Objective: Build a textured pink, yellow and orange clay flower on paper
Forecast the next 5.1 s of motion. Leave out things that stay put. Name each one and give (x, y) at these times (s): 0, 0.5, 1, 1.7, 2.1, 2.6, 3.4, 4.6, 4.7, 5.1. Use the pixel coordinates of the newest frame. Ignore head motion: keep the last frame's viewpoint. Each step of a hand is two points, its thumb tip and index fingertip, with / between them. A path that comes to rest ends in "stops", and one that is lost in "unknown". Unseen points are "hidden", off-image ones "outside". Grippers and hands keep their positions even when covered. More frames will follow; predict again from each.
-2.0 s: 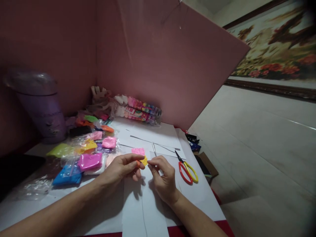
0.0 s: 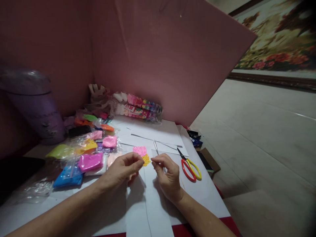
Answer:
left hand: (144, 160)/(142, 166) (143, 156)/(144, 167) (144, 157)/(146, 167) (147, 172)/(142, 166) (147, 171)/(143, 164) (146, 164)/(142, 167) (148, 170)/(142, 167) (147, 165)/(148, 159) (147, 164)/(145, 162) (148, 169)/(143, 162)
right hand: (155, 162)/(151, 162) (154, 163)/(151, 162) (155, 162)/(151, 162) (155, 163)/(152, 162) (155, 164)/(152, 163) (154, 164)/(151, 163) (154, 164)/(151, 163) (154, 165)/(154, 169) (155, 165)/(152, 171) (154, 166)/(152, 172)

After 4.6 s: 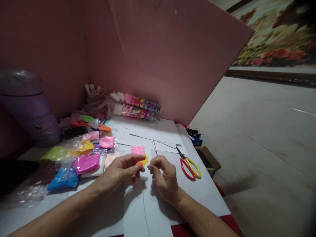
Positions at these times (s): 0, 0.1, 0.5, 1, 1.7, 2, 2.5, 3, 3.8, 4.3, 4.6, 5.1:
orange clay lump: (140, 164) (139, 164) (137, 165) (143, 173) (147, 192) stops
white-handled metal fork: (155, 148) (155, 148) (155, 148) (155, 148) (159, 144) (166, 142) (156, 155) (154, 156) (156, 156) (164, 153) (166, 152) (168, 149)
left hand: (144, 165)/(145, 159) (144, 164)/(142, 162) (145, 169)/(140, 162) (148, 175)/(147, 171) (145, 194)/(149, 192) (145, 195)/(149, 197) (143, 194)/(148, 196) (143, 193)/(148, 196) (144, 193)/(148, 195) (145, 193)/(148, 194) (149, 192)/(149, 195) (148, 195)/(147, 196)
right hand: (151, 165)/(151, 169) (152, 164)/(149, 171) (151, 165)/(149, 172) (163, 151)/(159, 151) (161, 152)/(160, 155) (161, 148)/(162, 151) (147, 159)/(150, 159) (146, 160)/(148, 161) (148, 159)/(150, 160) (154, 154)/(156, 156) (156, 153)/(157, 153) (161, 149)/(158, 151)

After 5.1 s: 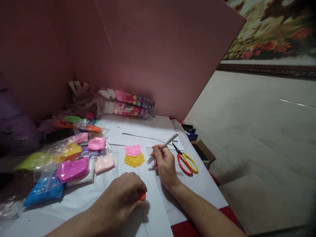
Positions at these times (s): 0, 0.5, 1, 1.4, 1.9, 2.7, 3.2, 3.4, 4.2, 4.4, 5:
orange clay lump: (143, 196) (139, 182) (132, 167) (140, 170) stops
white-handled metal fork: (163, 147) (162, 150) (167, 148) (167, 144) (163, 153) (154, 188) stops
left hand: (144, 199)/(142, 200) (139, 181)/(144, 180) (133, 169)/(134, 164) (140, 171)/(140, 172) (140, 171)/(140, 172) (148, 206)/(151, 200) (148, 209)/(154, 189) (147, 207)/(148, 202) (148, 208)/(149, 200) (148, 207)/(153, 191) (148, 204)/(146, 205)
right hand: (156, 147)/(153, 150) (158, 148)/(151, 152) (162, 148)/(154, 152) (161, 148)/(155, 151) (157, 151)/(154, 155) (144, 182)/(136, 176) (144, 185)/(137, 170) stops

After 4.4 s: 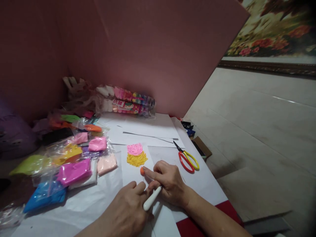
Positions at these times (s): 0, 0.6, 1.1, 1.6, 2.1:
left hand: (153, 206)/(157, 191) (153, 203)/(151, 204) stops

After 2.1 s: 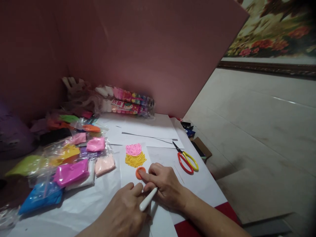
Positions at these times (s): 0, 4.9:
white-handled metal fork: (155, 191) (187, 192)
right hand: (144, 186)/(138, 174) (189, 141)/(182, 138)

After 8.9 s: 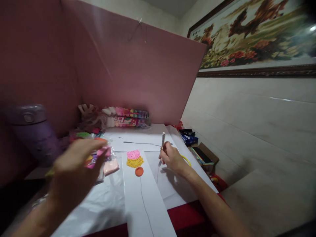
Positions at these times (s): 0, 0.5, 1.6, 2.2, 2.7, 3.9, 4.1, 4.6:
white-handled metal fork: (162, 149) (161, 155) (150, 158) (151, 154) (150, 151) (152, 155) stops
left hand: (119, 159)/(121, 156) (162, 207)/(158, 204) (165, 200)/(160, 197) (168, 211)/(160, 200) (168, 212)/(161, 200) (167, 207)/(160, 199) stops
right hand: (162, 152)/(160, 152) (158, 158)/(156, 162) (144, 162)/(142, 162) (145, 160)/(145, 159) (146, 159)/(144, 157) (143, 161)/(144, 161) (143, 162)/(143, 162) (144, 163)/(144, 162)

